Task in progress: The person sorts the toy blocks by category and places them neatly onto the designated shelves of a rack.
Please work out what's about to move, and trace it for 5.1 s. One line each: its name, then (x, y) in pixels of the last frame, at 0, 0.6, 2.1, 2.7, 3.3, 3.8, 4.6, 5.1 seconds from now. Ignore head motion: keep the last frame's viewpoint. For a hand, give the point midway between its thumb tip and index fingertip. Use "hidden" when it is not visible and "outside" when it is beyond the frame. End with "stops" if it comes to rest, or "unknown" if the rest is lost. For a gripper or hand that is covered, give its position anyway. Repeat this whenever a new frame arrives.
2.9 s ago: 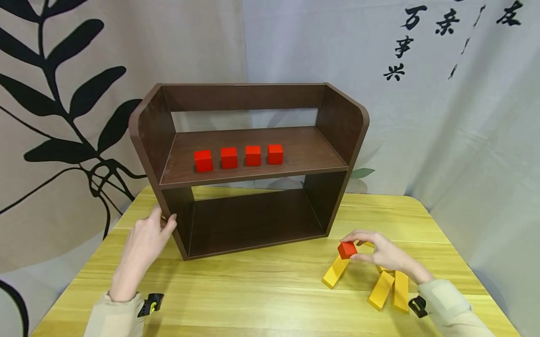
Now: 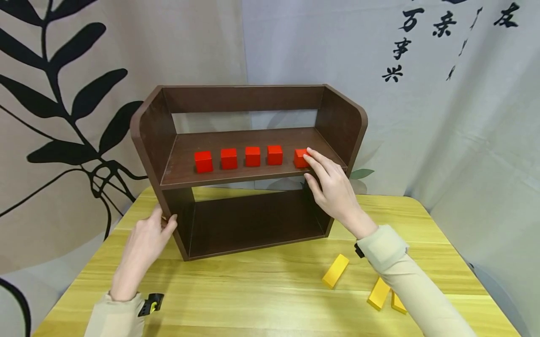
yellow rectangular block: (336, 271) (336, 271) (336, 271) (336, 271) (337, 270) (327, 264) (307, 234) (284, 227)
right hand: (299, 166) (295, 162) (317, 244) (330, 267) (334, 268) (326, 264) (306, 238) (283, 232)

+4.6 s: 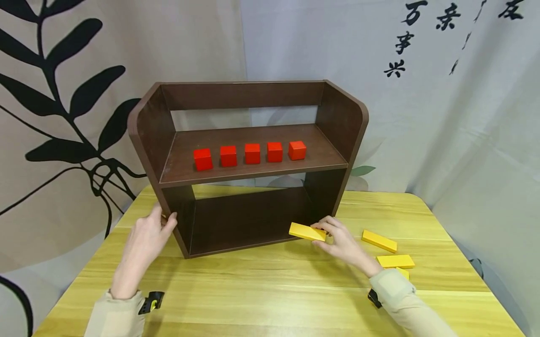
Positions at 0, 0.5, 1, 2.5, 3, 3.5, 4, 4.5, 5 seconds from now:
yellow rectangular block: (308, 232) (285, 225) (263, 230) (234, 243) (228, 241) (225, 236) (219, 232) stops
right hand: (307, 236) (284, 229) (263, 233) (231, 248) (229, 255) (218, 257) (212, 253) (210, 252) (222, 251)

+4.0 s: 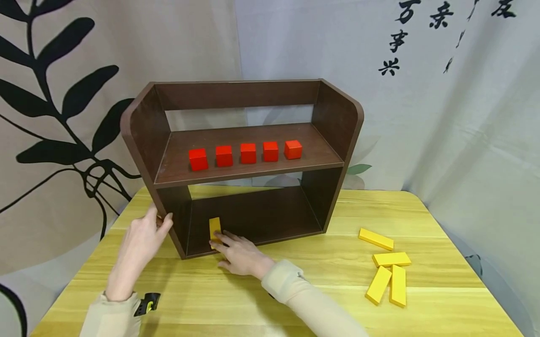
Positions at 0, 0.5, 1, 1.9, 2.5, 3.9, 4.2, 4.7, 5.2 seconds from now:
yellow rectangular block: (376, 239) (376, 239) (376, 239) (376, 239) (376, 239) (361, 231) (349, 227) (327, 232) (299, 236)
right hand: (209, 253) (206, 252) (219, 251) (328, 233) (370, 234) (360, 230) (349, 229) (326, 233) (298, 239)

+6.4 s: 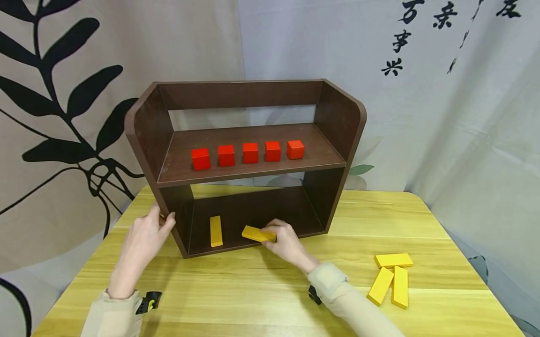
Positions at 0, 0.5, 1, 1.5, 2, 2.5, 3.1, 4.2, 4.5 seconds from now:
yellow rectangular block: (259, 235) (251, 239) (245, 236) (241, 238) (239, 229) stops
right hand: (256, 237) (249, 240) (243, 242) (243, 254) (233, 249) (231, 248) (241, 248) (366, 244) (383, 254)

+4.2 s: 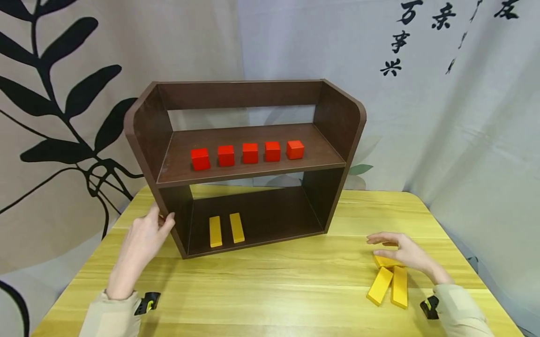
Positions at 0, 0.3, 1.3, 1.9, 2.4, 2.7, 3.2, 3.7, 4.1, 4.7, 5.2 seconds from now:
yellow rectangular block: (389, 261) (389, 261) (390, 258) (389, 254) (382, 244) (369, 238) (350, 231) (329, 229) (314, 229) (296, 231) (286, 234)
right hand: (365, 244) (382, 253) (390, 259) (389, 253) (381, 245) (369, 239) (350, 232) (330, 230) (314, 229) (296, 231) (285, 234)

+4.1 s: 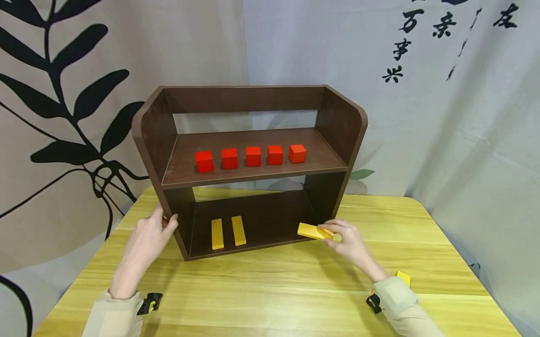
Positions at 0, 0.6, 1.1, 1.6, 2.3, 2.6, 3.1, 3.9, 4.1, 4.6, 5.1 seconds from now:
yellow rectangular block: (316, 232) (298, 234) (288, 237) (279, 237) (272, 235) (267, 237) (260, 238) (255, 230) stops
right hand: (316, 233) (297, 235) (286, 237) (277, 238) (270, 237) (265, 239) (259, 249) (252, 250) (250, 247) (249, 247) (256, 246)

